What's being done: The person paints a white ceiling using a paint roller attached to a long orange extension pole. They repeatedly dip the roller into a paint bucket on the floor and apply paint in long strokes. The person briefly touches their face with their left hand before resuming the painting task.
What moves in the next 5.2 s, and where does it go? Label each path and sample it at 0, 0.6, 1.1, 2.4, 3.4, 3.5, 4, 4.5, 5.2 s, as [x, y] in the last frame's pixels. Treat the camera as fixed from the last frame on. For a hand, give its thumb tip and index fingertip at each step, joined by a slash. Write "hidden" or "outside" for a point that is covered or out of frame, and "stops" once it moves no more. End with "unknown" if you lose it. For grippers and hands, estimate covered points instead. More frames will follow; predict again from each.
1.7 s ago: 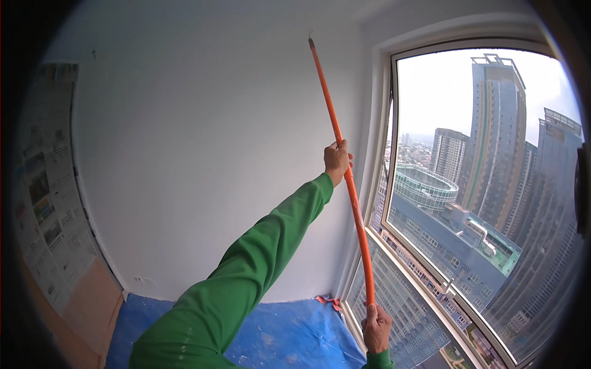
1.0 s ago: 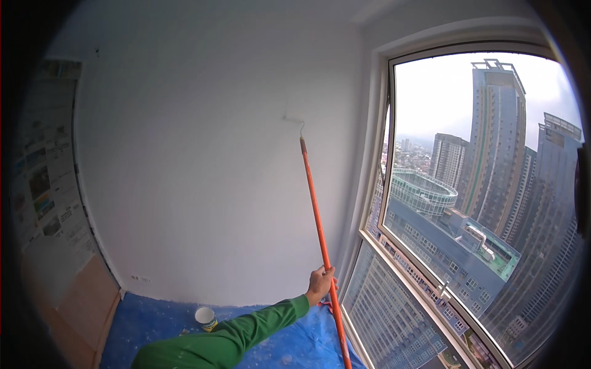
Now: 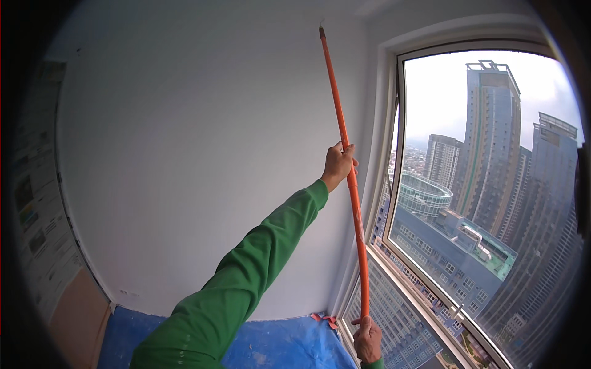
paint roller on orange extension pole: [352, 180] [351, 209] [344, 266] [336, 227] [346, 209] [338, 230] [321, 305] [316, 285] [329, 201]
left hand: [353, 145]/[353, 149] [351, 175]/[350, 179] [354, 274]/[351, 271] [345, 238]/[345, 243] [348, 167]/[346, 181] [340, 190]/[338, 204] [332, 315]/[332, 326] [327, 298]/[326, 312] [331, 167]/[330, 182]
right hand: [366, 316]/[354, 324] [370, 367]/[363, 366] outside outside [361, 340]/[352, 352] [354, 363]/outside outside outside [343, 319]/[337, 335]

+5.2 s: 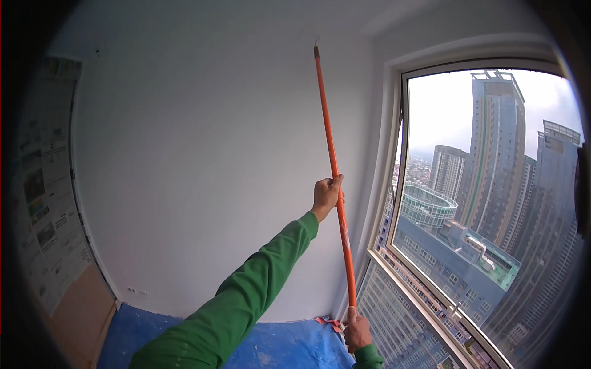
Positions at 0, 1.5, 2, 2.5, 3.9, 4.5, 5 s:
paint roller on orange extension pole: [340, 205] [316, 204] [310, 205] [311, 276] [317, 298] [298, 310] [301, 281]
left hand: [342, 176]/[340, 189] [317, 179]/[314, 193] [311, 169]/[310, 184] [309, 252]/[310, 267] [323, 301]/[320, 315] [305, 315]/[304, 329] [301, 254]/[300, 270]
right hand: [350, 308]/[344, 325] [331, 316]/[325, 329] [328, 335]/[323, 350] outside outside outside outside

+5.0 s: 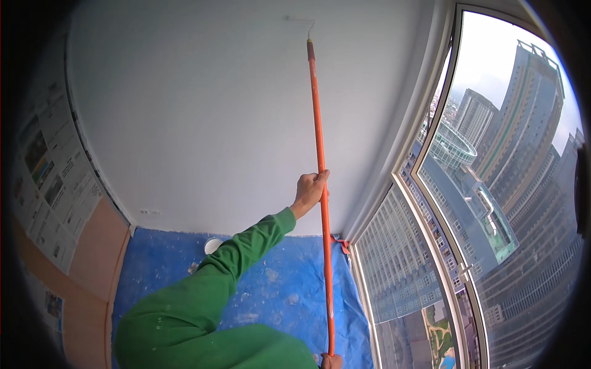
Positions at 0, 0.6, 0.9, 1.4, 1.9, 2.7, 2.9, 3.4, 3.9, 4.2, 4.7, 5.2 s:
paint roller on orange extension pole: [324, 201] [308, 239] [327, 244] [338, 207] [368, 173] [389, 94] [385, 130] [351, 195] [360, 142] [386, 94] [380, 161] [357, 230]
left hand: [329, 171]/[325, 189] [315, 247]/[312, 261] [333, 252]/[328, 266] [346, 215]/[339, 230] [372, 130]/[367, 148] [388, 45]/[385, 51] [386, 87]/[381, 89] [360, 241]/[353, 245] [367, 114]/[363, 121] [389, 47]/[385, 59] [383, 119]/[377, 125] [364, 234]/[360, 241]
right hand: [326, 355]/[321, 359] outside outside outside [361, 344]/[354, 344] [383, 234]/[369, 248] [371, 272]/[362, 281] [343, 345]/[336, 350] [337, 275]/[328, 283] [367, 230]/[354, 244] [359, 316]/[358, 323] outside

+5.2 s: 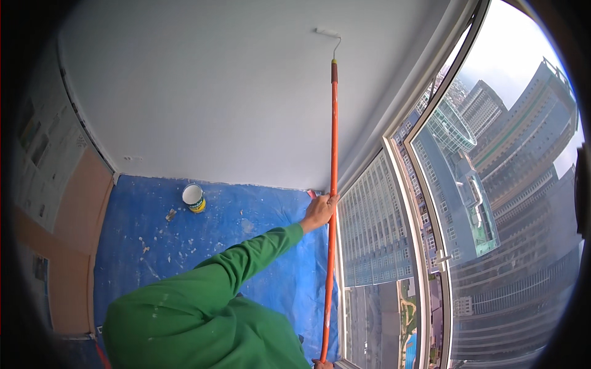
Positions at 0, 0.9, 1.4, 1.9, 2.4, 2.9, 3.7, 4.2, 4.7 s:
paint roller on orange extension pole: [333, 189] [248, 263] [224, 216] [215, 196] [213, 199] [218, 206] [240, 260] [279, 253] [353, 200]
left hand: [338, 195]/[334, 202] [247, 254]/[250, 262] [224, 214]/[226, 218] [218, 201]/[218, 205] [217, 203]/[217, 206] [220, 209]/[219, 212] [235, 249]/[232, 251] [300, 284]/[297, 284] [363, 233]/[360, 231]
right hand: [313, 361]/[313, 360] outside [299, 257]/[305, 257] [274, 212]/[278, 198] [269, 218]/[270, 201] [274, 238]/[283, 225] [333, 344]/[335, 345] outside [334, 358]/[331, 360]

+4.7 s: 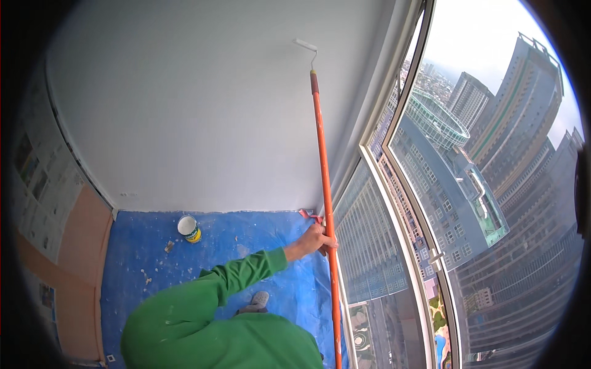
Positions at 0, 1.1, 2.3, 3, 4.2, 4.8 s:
paint roller on orange extension pole: [329, 212] [334, 185] [394, 75] [382, 129] [336, 221] [358, 163]
left hand: [336, 243]/[335, 242] [346, 195]/[340, 204] [398, 37]/[393, 50] [385, 81]/[383, 96] [345, 228]/[339, 242] [366, 138]/[362, 152]
right hand: outside [334, 356]/[337, 357] [391, 217]/[382, 230] [373, 295]/[366, 302] outside/[350, 362] [346, 319]/[351, 311]

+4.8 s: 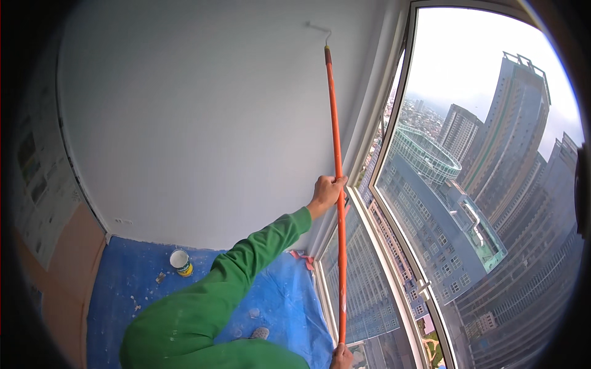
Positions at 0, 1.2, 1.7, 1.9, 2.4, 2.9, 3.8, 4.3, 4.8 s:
paint roller on orange extension pole: [341, 201] [363, 145] [348, 203] [345, 228] [330, 274] [332, 256] [345, 175] [331, 172] [336, 140]
left hand: [346, 177]/[343, 191] [368, 110]/[361, 129] [357, 214]/[346, 232] [352, 246]/[340, 263] [342, 302]/[332, 317] [344, 294]/[337, 308] [351, 181]/[344, 194] [333, 175]/[329, 186] [339, 142]/[337, 153]
right hand: [335, 351]/[340, 343] [362, 255]/[351, 273] [351, 341]/[344, 350] [353, 360]/[346, 368] outside outside [336, 330]/[334, 333] [322, 327]/[321, 328] [329, 298]/[327, 303]

